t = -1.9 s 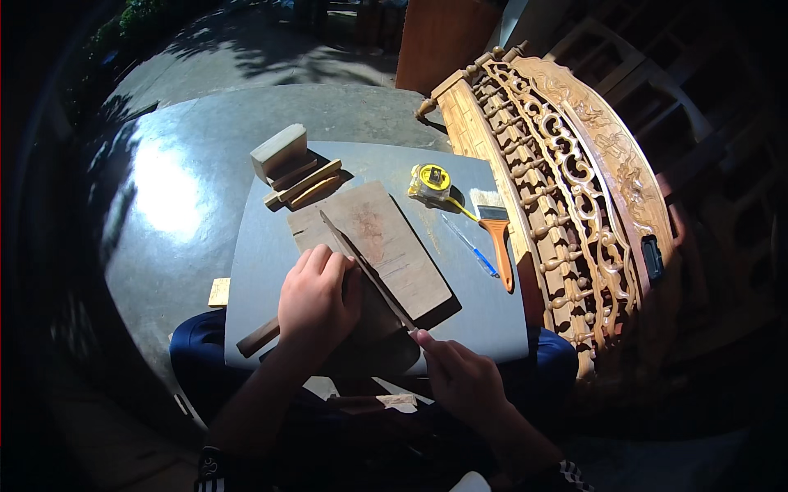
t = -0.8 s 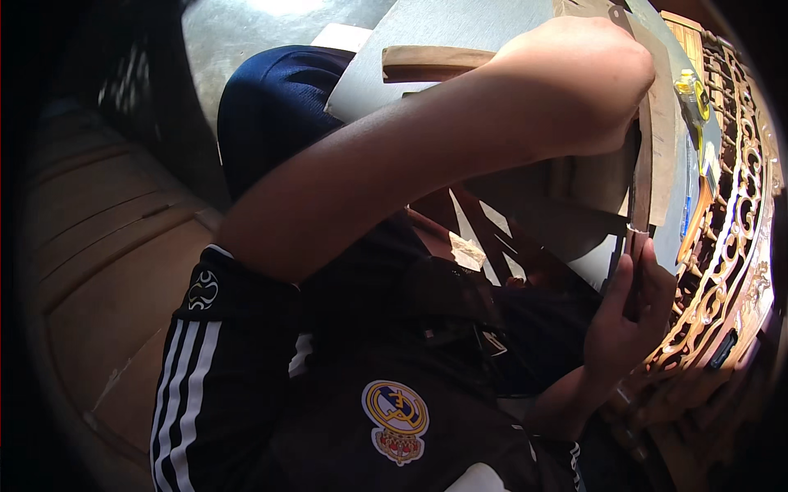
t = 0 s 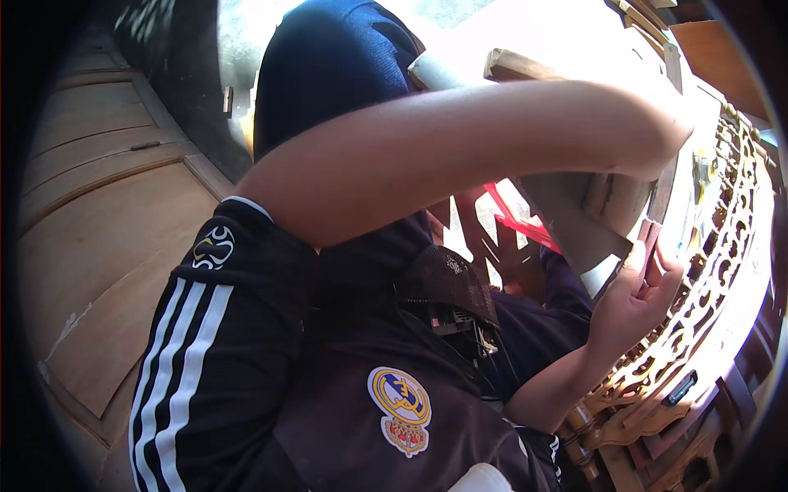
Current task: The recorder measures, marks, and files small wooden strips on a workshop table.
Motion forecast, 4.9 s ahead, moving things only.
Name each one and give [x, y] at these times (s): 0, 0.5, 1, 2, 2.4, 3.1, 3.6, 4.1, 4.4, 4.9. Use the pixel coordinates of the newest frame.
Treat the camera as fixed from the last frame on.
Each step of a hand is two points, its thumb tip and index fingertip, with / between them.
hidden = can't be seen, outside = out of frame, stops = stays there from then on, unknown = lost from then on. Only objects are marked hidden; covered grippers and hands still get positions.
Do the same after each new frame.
long metal file with brown handle: [662, 191] [655, 169] [653, 161] [629, 168] [640, 151] [650, 208] [665, 212] [664, 214] [673, 188] [668, 178]
dark brown wooden strip: [542, 74] [557, 145] [537, 163] [524, 115] [533, 117] [566, 136] [587, 140] [588, 138] [596, 117] [596, 121]
left hand: [640, 154]/[650, 141] [640, 172]/[641, 159] [632, 186]/[634, 167] [619, 160]/[626, 145] [623, 164]/[632, 148] [642, 178]/[642, 161] [647, 190]/[647, 169] [652, 187]/[650, 168] [666, 164]/[659, 155] [663, 166]/[659, 154]
right hand: [637, 263]/[643, 255] [631, 264]/[648, 252] [621, 268]/[638, 259] [597, 270]/[607, 255] [620, 249]/[633, 238] [620, 296]/[629, 283] [622, 294]/[639, 290] [624, 290]/[634, 282] [647, 263]/[660, 252] [655, 240]/[666, 232]

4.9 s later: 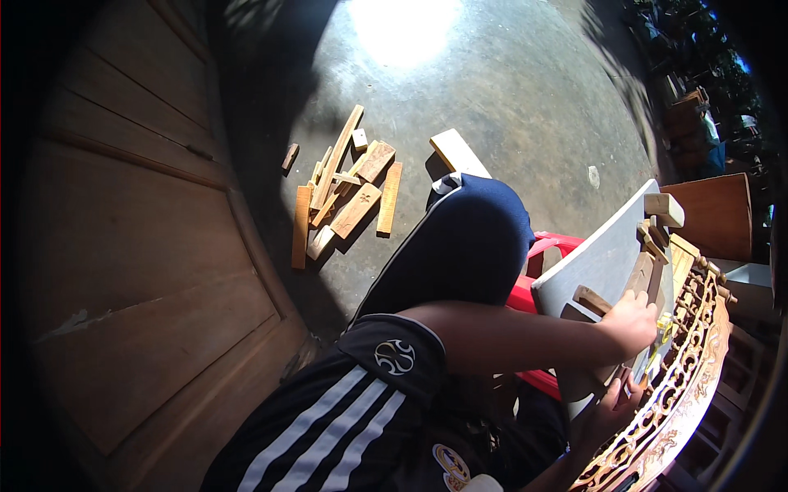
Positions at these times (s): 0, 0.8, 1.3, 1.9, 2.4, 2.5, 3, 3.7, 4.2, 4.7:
long metal file with brown handle: [637, 346] [635, 346] [631, 351] [628, 362] [629, 364] [630, 366] [624, 351] [618, 340] [605, 365] [621, 355]
dark brown wooden strip: [601, 306] [577, 366] [577, 366] [577, 366] [577, 366] [577, 366] [577, 366] [568, 297] [564, 293] [577, 302]
left hand: [635, 340]/[635, 331] [288, 199]/[281, 192] [399, 205]/[390, 194] [470, 219]/[470, 210] [449, 209]/[448, 203] [454, 207]/[450, 201] [630, 299]/[643, 271] [617, 331]/[624, 326] [616, 333]/[622, 323] [623, 329]/[631, 318]
right hand: [618, 385]/[627, 380] [599, 408]/[605, 403] [589, 418]/[600, 414] [588, 426]/[599, 422] [589, 428]/[599, 423] [589, 430]/[599, 425] [590, 416]/[596, 412] [585, 401]/[594, 396] [574, 430]/[586, 425] [585, 414]/[605, 407]

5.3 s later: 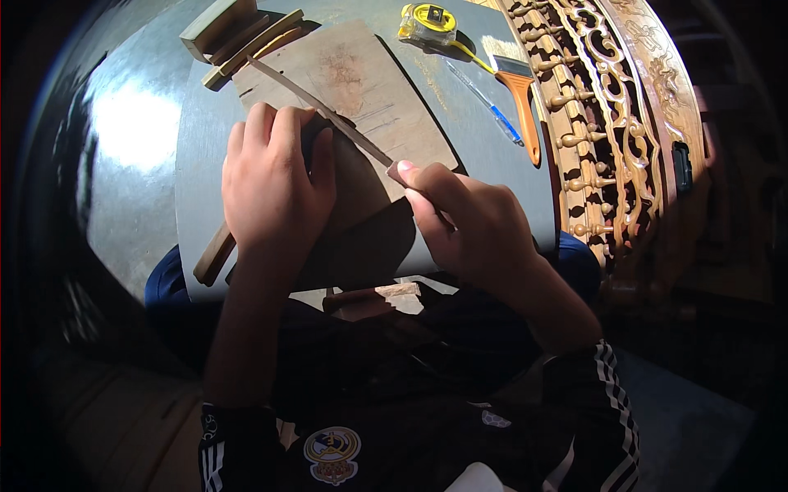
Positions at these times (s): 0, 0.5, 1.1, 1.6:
long metal file with brown handle: [339, 123] [345, 129] [351, 138] [344, 125]
left hand: [323, 137]/[308, 121] [338, 145]/[325, 130] [316, 141]/[300, 130] [328, 143]/[309, 134]
right hand: [423, 202]/[411, 172] [430, 216]/[416, 179] [440, 221]/[433, 190] [426, 202]/[422, 172]

